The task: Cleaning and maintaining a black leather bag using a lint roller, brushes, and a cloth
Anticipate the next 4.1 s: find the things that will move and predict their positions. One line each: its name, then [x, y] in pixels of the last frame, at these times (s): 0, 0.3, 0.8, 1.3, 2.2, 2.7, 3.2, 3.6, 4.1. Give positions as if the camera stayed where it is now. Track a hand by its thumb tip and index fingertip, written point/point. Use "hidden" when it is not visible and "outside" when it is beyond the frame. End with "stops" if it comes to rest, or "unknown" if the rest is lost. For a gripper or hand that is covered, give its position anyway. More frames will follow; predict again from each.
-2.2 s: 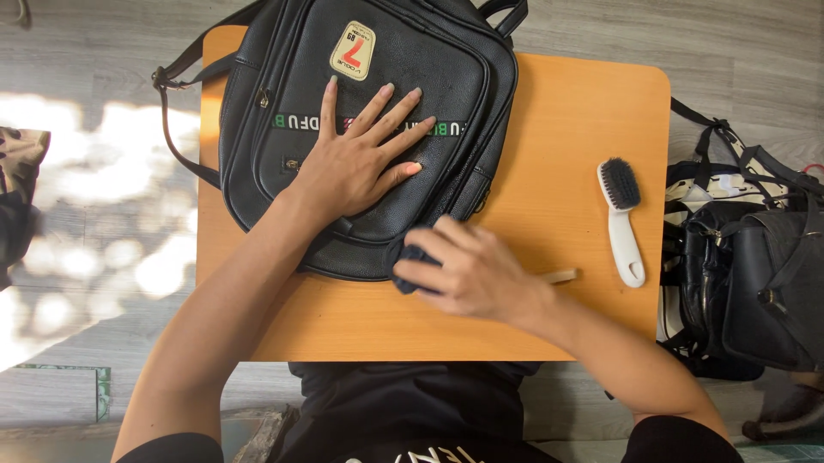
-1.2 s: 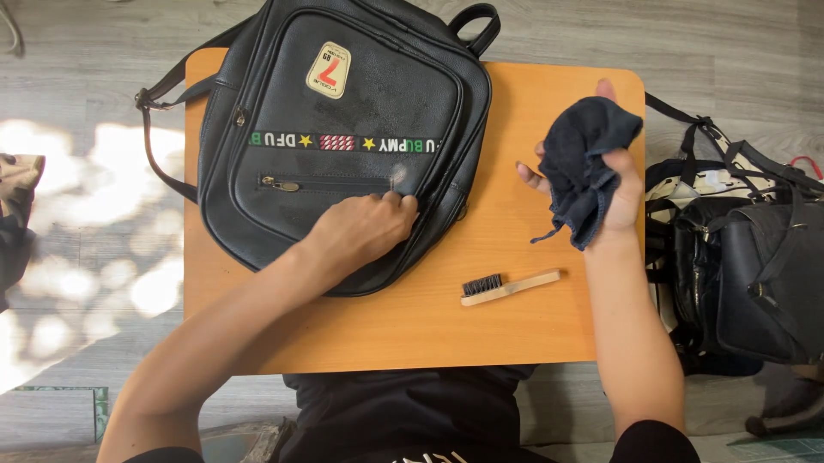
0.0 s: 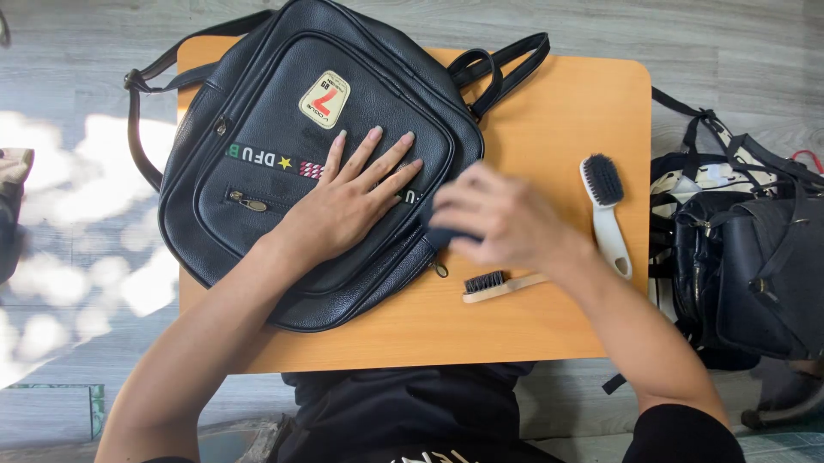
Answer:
dark navy cloth: [451, 231] [462, 184] [446, 122] [427, 91] [461, 150] [427, 210] [436, 255] [606, 90] [593, 105]
right hand: [450, 237]/[436, 219] [459, 194]/[453, 169] [448, 121]/[433, 104] [431, 99]/[422, 80] [460, 160]/[455, 137] [428, 207]/[419, 194] [439, 257]/[426, 244] [611, 92]/[596, 69] [570, 133]/[592, 83]

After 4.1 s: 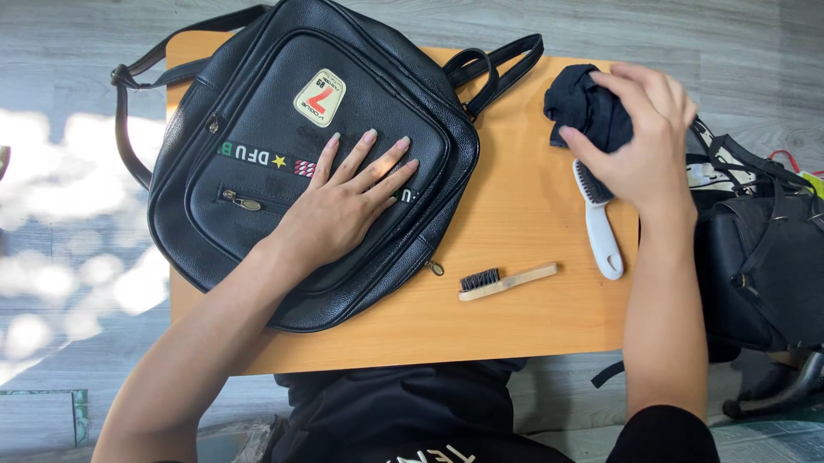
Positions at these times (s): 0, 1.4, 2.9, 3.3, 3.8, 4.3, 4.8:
black leather backpack: [313, 162] [317, 164] [295, 148] [295, 146] [326, 156] stops
white-handled brush: [599, 224] [582, 261] [600, 251] [447, 233] [530, 193] [561, 236] [585, 173]
left hand: [391, 204]/[414, 165] [417, 223]/[464, 142] [258, 62]/outside [255, 51]/outside [261, 81]/[170, 75] [425, 216]/[425, 144] [423, 212]/[428, 145]
right hand: [566, 135]/[587, 86] [542, 283]/[584, 292] [549, 262]/[574, 274] [408, 264]/[437, 275] [489, 217]/[514, 228] [559, 251]/[574, 226] [585, 188]/[596, 164]

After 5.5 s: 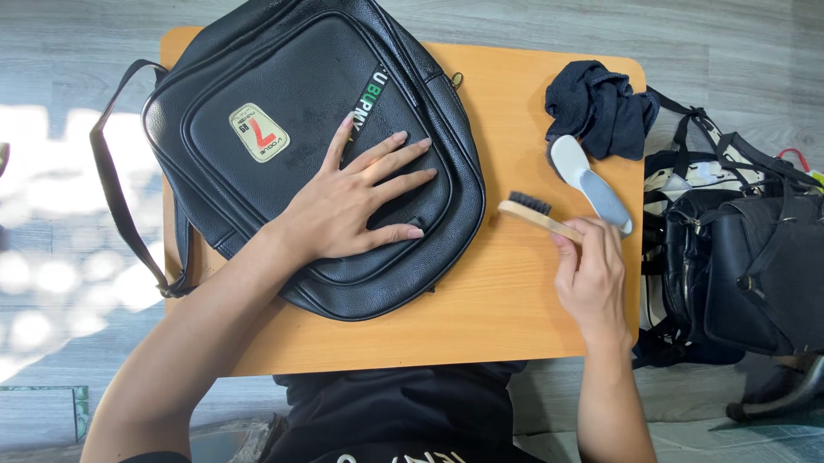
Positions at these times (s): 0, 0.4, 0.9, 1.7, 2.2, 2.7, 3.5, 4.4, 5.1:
small wooden brush: [543, 221] [487, 172] [467, 216] [457, 250] [481, 211] [455, 243] [486, 200] [478, 192] [468, 167]
right hand: [562, 236]/[567, 228] [493, 199]/[500, 158] [480, 241]/[488, 204] [505, 241]/[468, 245] [516, 213]/[488, 206] [497, 222]/[468, 224] [522, 180]/[498, 186] [487, 188]/[470, 194] [475, 163]/[457, 167]

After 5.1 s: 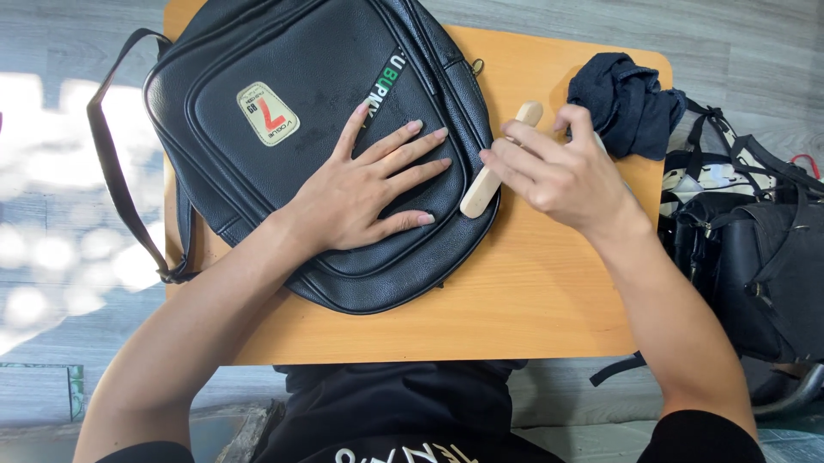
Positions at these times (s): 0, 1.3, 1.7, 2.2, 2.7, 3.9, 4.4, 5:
small wooden brush: [500, 161] [481, 231] [463, 251] [440, 276] [431, 280] [477, 244] [451, 270] [471, 247]
right hand: [496, 155]/[477, 159] [496, 233]/[471, 225] [493, 260]/[462, 249] [483, 279]/[459, 267] [475, 288]/[443, 276] [500, 269]/[465, 256] [504, 268]/[472, 256] [530, 248]/[489, 235]

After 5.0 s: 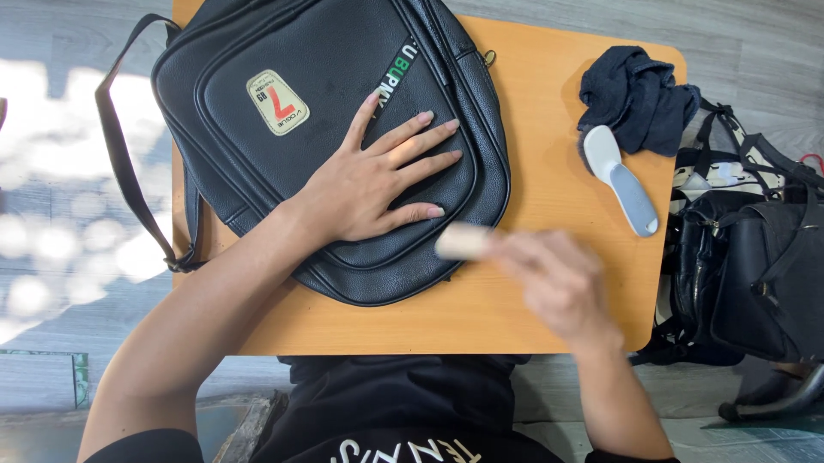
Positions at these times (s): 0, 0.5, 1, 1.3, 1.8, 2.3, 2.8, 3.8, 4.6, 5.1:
small wooden brush: [478, 243] [453, 282] [483, 231] [474, 240] [489, 212] [432, 254] [441, 244] [453, 241] [498, 217] [486, 226]
right hand: [537, 245]/[496, 231] [497, 268]/[466, 261] [506, 237]/[482, 227] [501, 244]/[489, 234] [505, 215]/[493, 206] [467, 247]/[453, 237] [471, 237]/[454, 226] [477, 233]/[461, 226] [508, 218]/[489, 212] [491, 227]/[473, 220]

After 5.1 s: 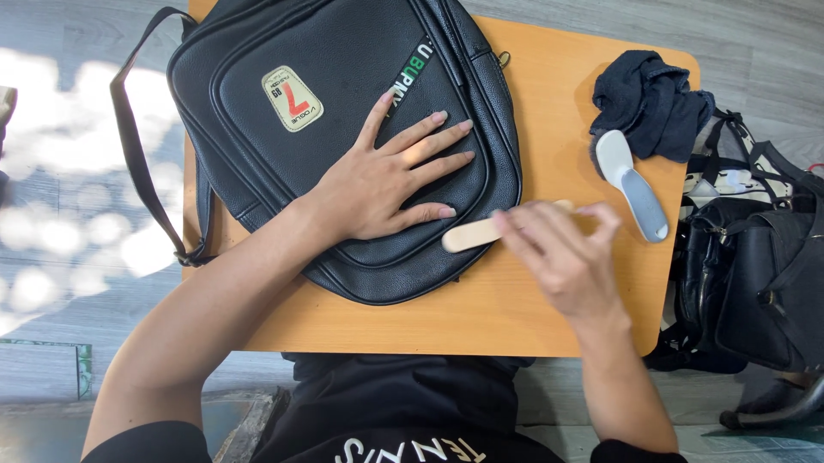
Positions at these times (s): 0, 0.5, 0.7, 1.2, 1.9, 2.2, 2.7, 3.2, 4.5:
small wooden brush: [500, 226] [494, 228] [467, 246] [531, 213] [498, 238] [491, 256] [514, 223] [532, 190] [540, 256]
right hand: [503, 228]/[486, 221] [511, 226]/[496, 220] [496, 237]/[476, 230] [559, 226]/[526, 211] [544, 253]/[510, 236] [554, 245]/[508, 237] [567, 217]/[520, 217] [575, 192]/[532, 191] [529, 271]/[531, 233]

